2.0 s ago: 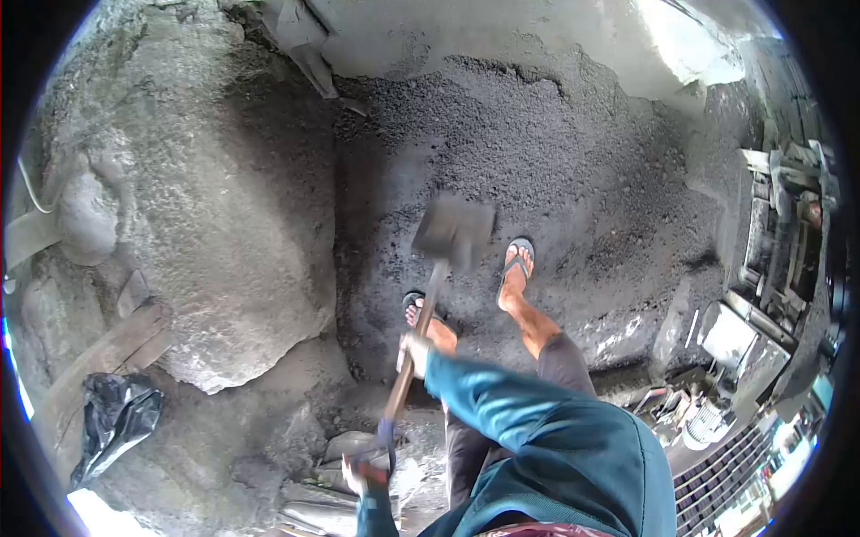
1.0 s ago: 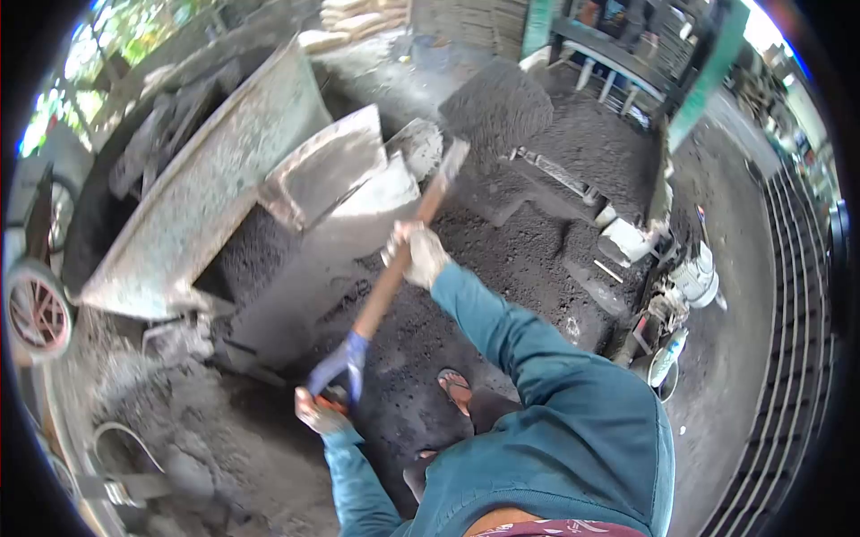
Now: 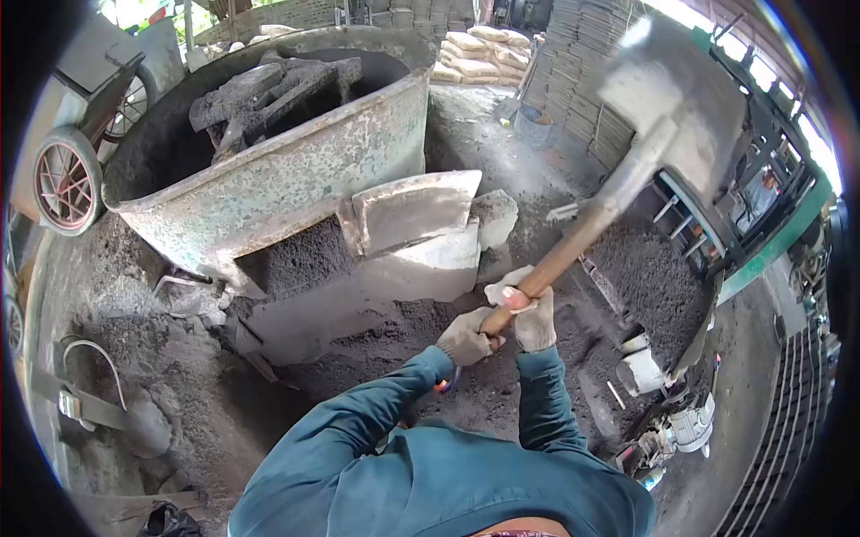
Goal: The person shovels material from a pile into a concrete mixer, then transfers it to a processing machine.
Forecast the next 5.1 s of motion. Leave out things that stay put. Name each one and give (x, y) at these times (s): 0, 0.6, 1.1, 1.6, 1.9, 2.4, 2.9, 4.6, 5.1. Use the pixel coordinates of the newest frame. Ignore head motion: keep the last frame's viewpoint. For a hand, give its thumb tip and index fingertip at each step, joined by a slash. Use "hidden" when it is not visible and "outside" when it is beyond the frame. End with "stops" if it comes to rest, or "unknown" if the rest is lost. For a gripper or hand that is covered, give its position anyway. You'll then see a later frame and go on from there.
wooden-shafted shovel with blue D-grip: (571, 248) (461, 128) (464, 70) (443, 45) (401, 12) (361, 46) (373, 5) (320, 65) outside
left hand: (500, 337)/(500, 320) (497, 171)/(485, 162) (478, 89)/(459, 85) (383, 99)/(374, 83) (331, 87)/(322, 80) (327, 91)/(311, 83) (330, 93)/(311, 86) (316, 91)/(303, 90) (329, 91)/(315, 93)
right hand: (508, 290)/(511, 276) (499, 349)/(509, 314) (528, 260)/(534, 244) (487, 79)/(494, 77) (426, 10)/(431, 6) (377, 48)/(377, 49) outside (320, 60)/(327, 64) outside

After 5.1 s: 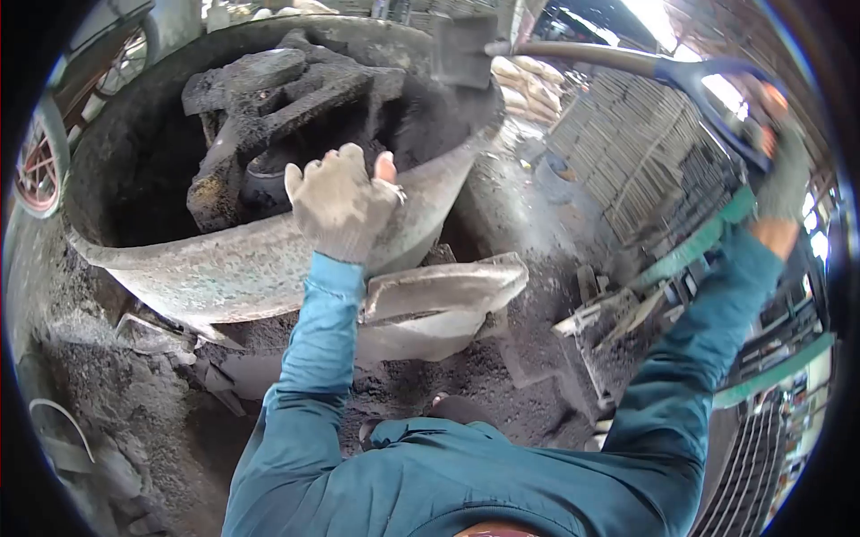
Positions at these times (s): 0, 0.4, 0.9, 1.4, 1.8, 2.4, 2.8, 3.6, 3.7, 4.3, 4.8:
wooden-shafted shovel with blue D-grip: (585, 54) (661, 270) (616, 488) (572, 528) (642, 457) (584, 533) (616, 504) (677, 517) (686, 513) (699, 429) (570, 505)
left hand: (384, 160)/(360, 161) (590, 250)/(598, 273) (648, 467)/(650, 469) (609, 527)/(606, 529) (661, 445)/(659, 444) (622, 533)/(619, 535) (642, 498)/(639, 498) (683, 494)/(674, 522) (678, 498)/(675, 522) (683, 386)/(687, 404) (613, 510)/(613, 512)
right hand: (768, 101)/(757, 89) (721, 509)/(738, 479) outside outside outside outside outside unknown

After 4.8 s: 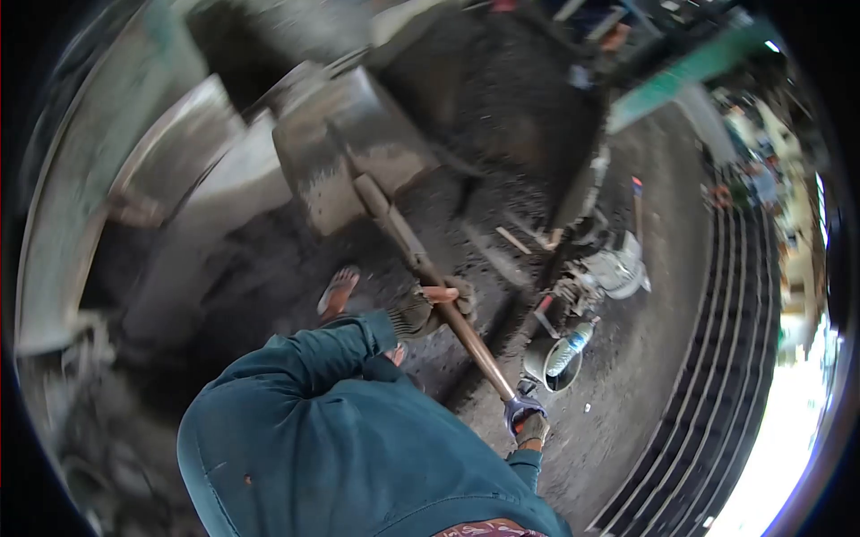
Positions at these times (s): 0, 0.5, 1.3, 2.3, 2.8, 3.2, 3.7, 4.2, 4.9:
wooden-shafted shovel with blue D-grip: (437, 293) (286, 350) (228, 359) (395, 342) (315, 342) (344, 301) (379, 325) (425, 282) (344, 305)
left hand: (452, 288)/(464, 289) (267, 313)/(273, 318) (256, 389)/(277, 390) (405, 338)/(402, 344) (314, 333)/(318, 336) (368, 300)/(364, 305) (398, 325)/(397, 332) (426, 277)/(429, 279) (356, 307)/(360, 314)
right hand: (529, 408)/(526, 404) (419, 414)/(417, 373) (287, 396)/(272, 385) (482, 419)/(480, 416) (386, 423)/(393, 418) (418, 418)/(417, 418) (453, 424)/(448, 424) (501, 332)/(500, 332) (429, 401)/(429, 400)

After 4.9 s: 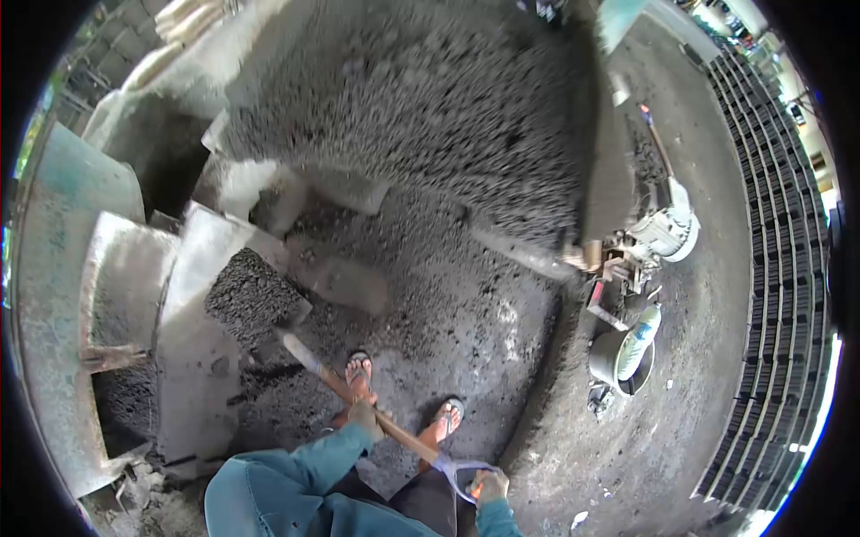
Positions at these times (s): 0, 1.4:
wooden-shafted shovel with blue D-grip: (349, 396) (363, 251)
left hand: (364, 394)/(371, 401) (375, 248)/(375, 252)
right hand: (481, 474)/(482, 472) (447, 290)/(446, 290)

